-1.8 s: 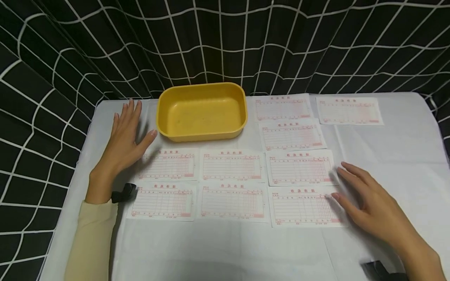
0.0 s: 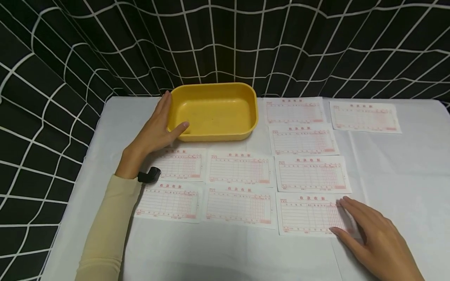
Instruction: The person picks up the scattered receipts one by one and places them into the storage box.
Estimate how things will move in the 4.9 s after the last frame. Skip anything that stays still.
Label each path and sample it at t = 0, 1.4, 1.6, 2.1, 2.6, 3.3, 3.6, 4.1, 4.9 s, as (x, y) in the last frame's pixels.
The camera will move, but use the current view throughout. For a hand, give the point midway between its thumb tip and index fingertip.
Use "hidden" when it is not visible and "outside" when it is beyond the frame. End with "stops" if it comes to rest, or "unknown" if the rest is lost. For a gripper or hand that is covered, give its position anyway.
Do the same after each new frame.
white receipt with red print: (314, 215) (316, 214) (319, 212) (323, 210) (330, 195) (291, 138) (267, 118) (235, 111) (210, 116)
right hand: (335, 208) (336, 206) (339, 207) (349, 206) (362, 190) (324, 143) (301, 123) (268, 109) (239, 112)

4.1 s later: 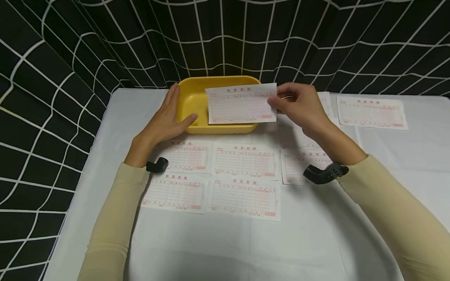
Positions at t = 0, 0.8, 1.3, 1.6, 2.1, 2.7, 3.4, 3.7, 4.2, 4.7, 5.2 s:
white receipt with red print: (242, 105) (216, 109) (216, 114) stops
white receipt with red print: (301, 165) (301, 165) (301, 165) (301, 165) (301, 165) (301, 165) (301, 165) (301, 165) (301, 165) (301, 165) (312, 163)
right hand: (276, 103) (246, 105) (255, 104) (268, 110) (289, 131) (311, 149) (325, 157) (329, 158) (329, 161) (330, 161) (333, 162)

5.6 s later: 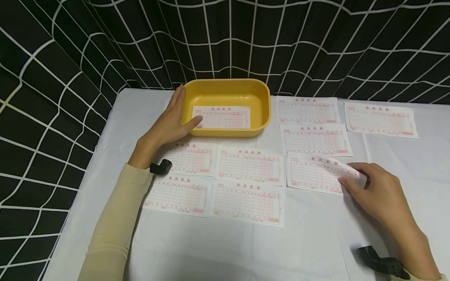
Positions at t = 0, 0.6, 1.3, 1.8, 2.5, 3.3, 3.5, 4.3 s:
white receipt with red print: (324, 173) (326, 173) (327, 160) (325, 133) (267, 102) (229, 107) (230, 109) (221, 117)
right hand: (344, 169) (351, 174) (359, 157) (361, 132) (303, 101) (262, 101) (262, 103) (283, 110)

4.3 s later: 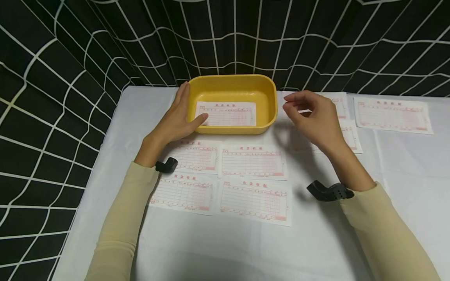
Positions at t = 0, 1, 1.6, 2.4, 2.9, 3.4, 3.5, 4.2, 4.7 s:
white receipt with red print: (253, 162) (253, 162) (253, 162) (253, 158) (253, 157) (256, 160) (256, 161) (264, 128) (253, 103)
right hand: (290, 107) (276, 153) (276, 157) (280, 156) (284, 155) (289, 157) (290, 156) (301, 126) (291, 99)

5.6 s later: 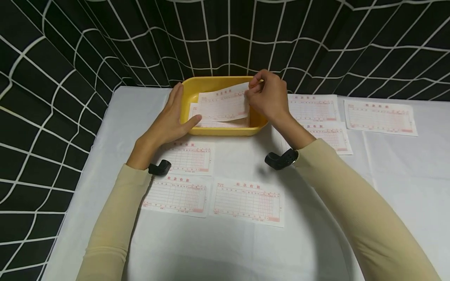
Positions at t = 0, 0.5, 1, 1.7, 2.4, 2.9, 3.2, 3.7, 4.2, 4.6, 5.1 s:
white receipt with red print: (224, 104) (219, 105) (219, 112) stops
white receipt with red print: (247, 202) (247, 202) (247, 202) (247, 202) (247, 202) (247, 202) (247, 202) (247, 200) (248, 201) (251, 197) (257, 186)
right hand: (258, 95) (248, 97) (250, 109) (264, 150) (270, 180) (274, 192) (277, 195) (277, 196) (278, 201) (285, 198) (293, 183)

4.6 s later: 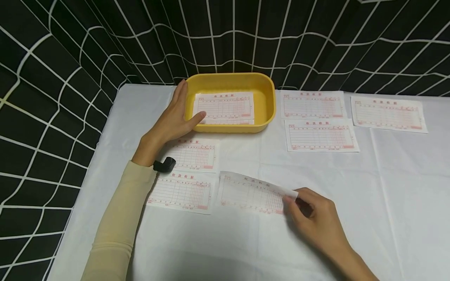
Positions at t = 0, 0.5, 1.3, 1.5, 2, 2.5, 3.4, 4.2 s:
white receipt with red print: (256, 194) (262, 184) (267, 121) (258, 108) (241, 98) (227, 106) (225, 113) (225, 113)
right hand: (290, 196) (298, 181) (306, 122) (298, 107) (275, 96) (260, 102) (253, 119) (226, 148)

